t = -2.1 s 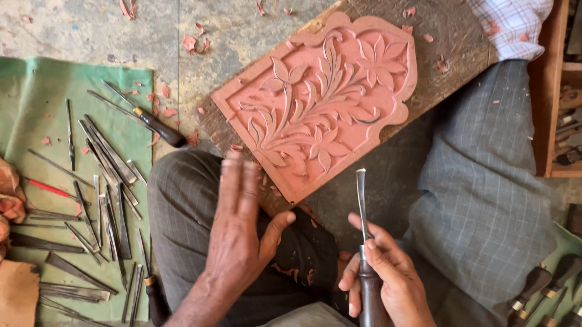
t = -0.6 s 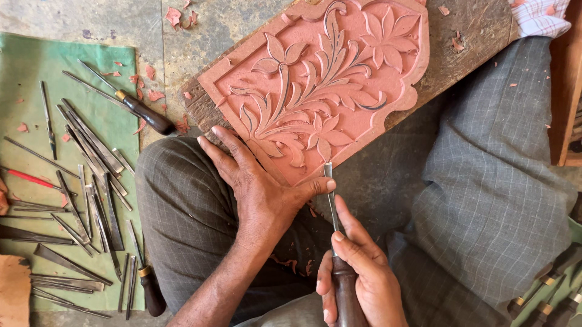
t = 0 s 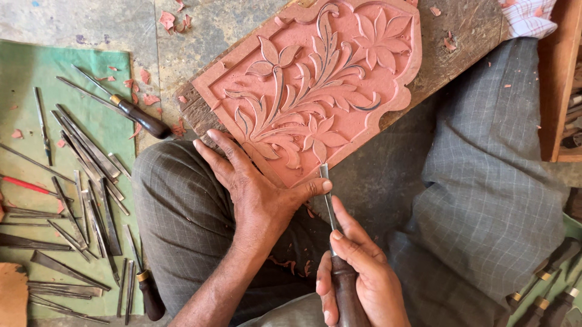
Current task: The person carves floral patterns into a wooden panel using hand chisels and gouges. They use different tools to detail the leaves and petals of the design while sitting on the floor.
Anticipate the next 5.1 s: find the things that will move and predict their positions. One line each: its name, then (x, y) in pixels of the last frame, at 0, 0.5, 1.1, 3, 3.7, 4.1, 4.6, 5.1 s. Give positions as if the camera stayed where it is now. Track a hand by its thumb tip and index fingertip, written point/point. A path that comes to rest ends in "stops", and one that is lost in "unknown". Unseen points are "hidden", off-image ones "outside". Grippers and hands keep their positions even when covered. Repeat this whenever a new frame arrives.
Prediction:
left hand: (327, 187)/(208, 135) (330, 186)/(207, 135) (325, 180)/(206, 137) (47, 104)/outside (328, 190)/(204, 138) (327, 193)/(206, 139) (325, 192)/(207, 139) (323, 189)/(204, 142)
right hand: (339, 237)/(330, 200) (341, 233)/(332, 202) (343, 224)/(328, 190) (503, 258)/(521, 218) (339, 235)/(330, 197) (336, 240)/(326, 203) (335, 235)/(326, 202) (334, 231)/(325, 200)

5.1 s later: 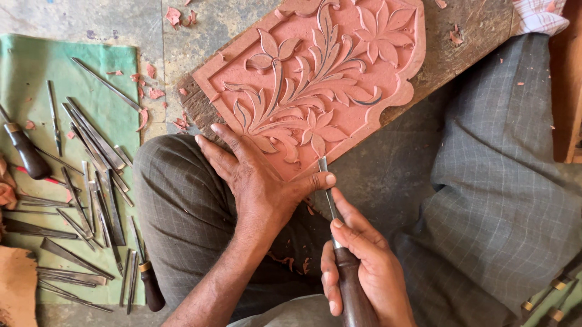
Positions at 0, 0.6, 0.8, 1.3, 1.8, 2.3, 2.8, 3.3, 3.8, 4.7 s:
steel gouge with large dark brown wooden handle: (341, 246) (344, 227) (340, 238) (318, 260) (319, 255) (334, 244) (347, 230) (325, 251) (323, 250) (339, 236)
left hand: (331, 179)/(213, 128) (318, 164)/(212, 131) (313, 166)/(209, 132) (320, 186)/(207, 133) (321, 182)/(204, 131) (321, 179)/(206, 131) (319, 167)/(205, 131) (320, 184)/(206, 130) (318, 182)/(205, 131) (318, 173)/(203, 131)
right hand: (341, 222)/(332, 191) (338, 208)/(323, 171) (331, 216)/(320, 172) (315, 233)/(318, 192) (317, 227)/(318, 191) (332, 220)/(322, 188) (341, 210)/(321, 176) (318, 227)/(319, 188) (317, 222)/(317, 189) (329, 214)/(320, 183)

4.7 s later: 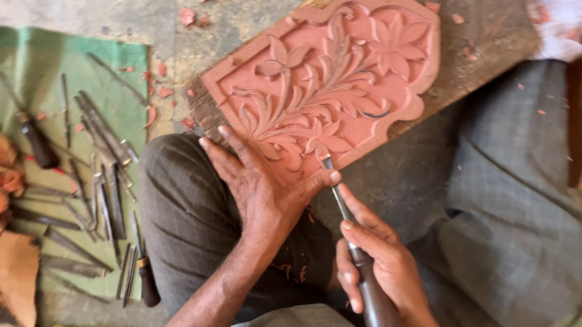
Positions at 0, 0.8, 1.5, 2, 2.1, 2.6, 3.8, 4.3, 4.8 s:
steel gouge with large dark brown wooden handle: (356, 247) (348, 259) (336, 258) (356, 244) (360, 240) (357, 240) (362, 223) (354, 233) (362, 223)
left hand: (336, 180)/(218, 131) (333, 187)/(216, 134) (332, 189)/(218, 135) (335, 180)/(216, 131) (336, 178)/(216, 129) (334, 177)/(216, 132) (328, 162)/(215, 130) (333, 173)/(215, 133) (330, 167)/(217, 133)
right hand: (348, 224)/(337, 190) (342, 236)/(334, 191) (331, 229)/(333, 194) (351, 223)/(338, 185) (355, 220)/(338, 184) (349, 222)/(340, 183) (356, 203)/(333, 169) (348, 213)/(337, 182) (355, 203)/(332, 173)

